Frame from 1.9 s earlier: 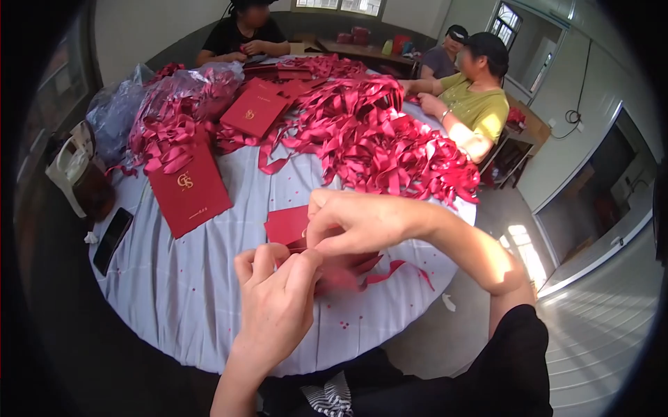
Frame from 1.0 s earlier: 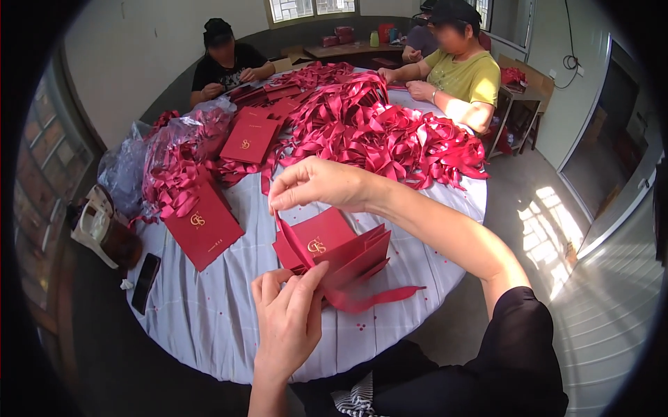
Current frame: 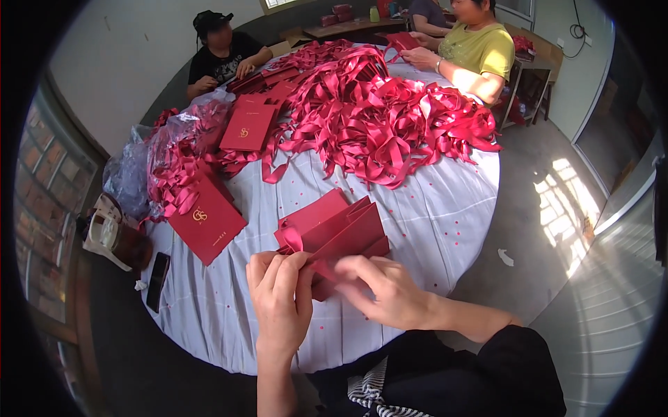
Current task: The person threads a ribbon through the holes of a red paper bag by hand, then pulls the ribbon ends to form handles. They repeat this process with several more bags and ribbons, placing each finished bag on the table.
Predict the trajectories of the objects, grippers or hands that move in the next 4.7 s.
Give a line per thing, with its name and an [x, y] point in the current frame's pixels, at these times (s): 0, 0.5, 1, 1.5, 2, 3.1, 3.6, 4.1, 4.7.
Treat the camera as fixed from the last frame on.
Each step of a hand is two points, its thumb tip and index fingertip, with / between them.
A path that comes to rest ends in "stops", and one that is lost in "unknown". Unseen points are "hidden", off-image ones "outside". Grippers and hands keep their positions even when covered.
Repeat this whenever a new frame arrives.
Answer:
red paper bag: [342, 246] [344, 251] [358, 243] [351, 251] [344, 257] [350, 251] [347, 266] [363, 262] [368, 263]
red satin ribbon: [322, 269] [359, 267] [389, 269] [352, 289] [351, 289] [356, 290] [356, 288] [372, 282] [395, 264]
left hand: [307, 271]/[307, 259] [301, 267]/[301, 249] [329, 248]/[330, 227] [338, 234]/[332, 228] [334, 237]/[334, 229] [331, 245]/[338, 232] [338, 256]/[341, 235] [352, 252]/[353, 229] [355, 252]/[347, 241]
right hand: [343, 288]/[341, 271] [438, 269]/[434, 263] [468, 256]/[459, 252] [353, 253]/[358, 265] [349, 248]/[355, 254] [356, 248]/[362, 258] [355, 244]/[367, 250] [366, 240]/[375, 220] [357, 231]/[364, 226]

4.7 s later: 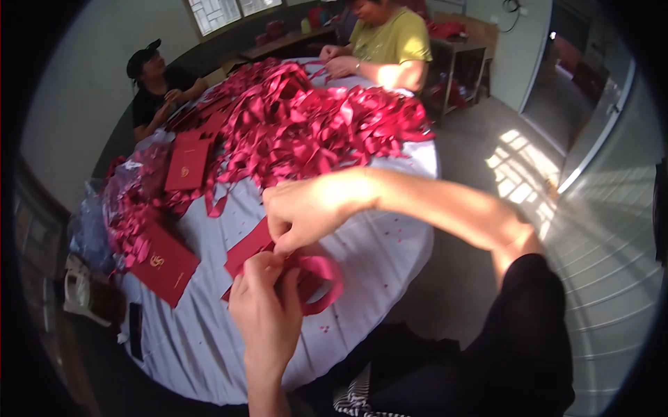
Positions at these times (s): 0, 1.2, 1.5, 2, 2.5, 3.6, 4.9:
red paper bag: [303, 281] [301, 274] [300, 272] [293, 270] [270, 280] [284, 305] [272, 310]
red satin ribbon: [332, 276] [283, 216] [291, 213] [296, 237] [264, 257] [254, 283] [243, 297]
left hand: [289, 273]/[276, 265] [288, 271]/[280, 267] [284, 271]/[279, 265] [281, 278]/[278, 268] [195, 285]/[202, 289] [222, 273]/[214, 272] unknown
right hand: [286, 254]/[295, 246] [285, 262]/[265, 262] [295, 254]/[275, 255] [275, 245]/[271, 240] [263, 216]/[254, 217] [268, 237]/[265, 246] [249, 260]/[252, 259]

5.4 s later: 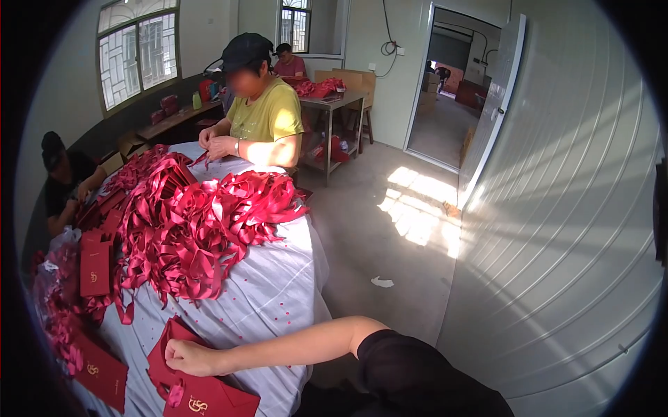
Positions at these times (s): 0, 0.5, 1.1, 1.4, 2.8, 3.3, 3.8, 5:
red paper bag: [207, 398] [184, 402] [160, 373] [172, 388] [196, 387] [195, 386] [197, 384] [197, 402]
red satin ribbon: [175, 393] [153, 388] [124, 324] [148, 334] [160, 353] [157, 346] hidden hidden
right hand: [168, 362]/[170, 357] [157, 361]/[156, 352] [154, 339]/[143, 327] [159, 357]/[156, 347] [171, 347]/[169, 354] [170, 344]/[169, 350] [170, 345]/[168, 350] [167, 351]/[165, 355]

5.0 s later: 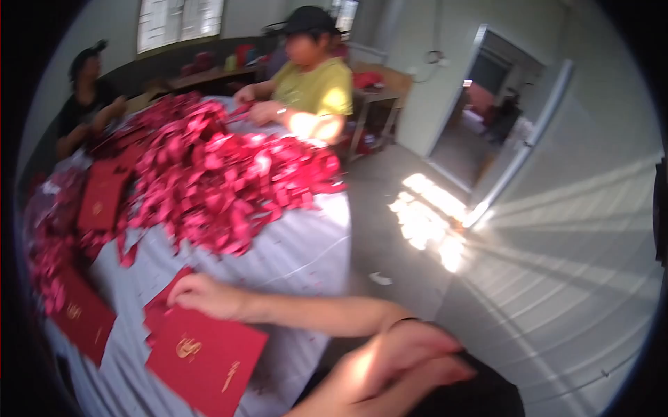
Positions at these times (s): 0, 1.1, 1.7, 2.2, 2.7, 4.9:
red paper bag: [204, 357] [213, 336] [209, 332] stops
left hand: [427, 363]/[446, 344] [163, 324]/[161, 327] stops

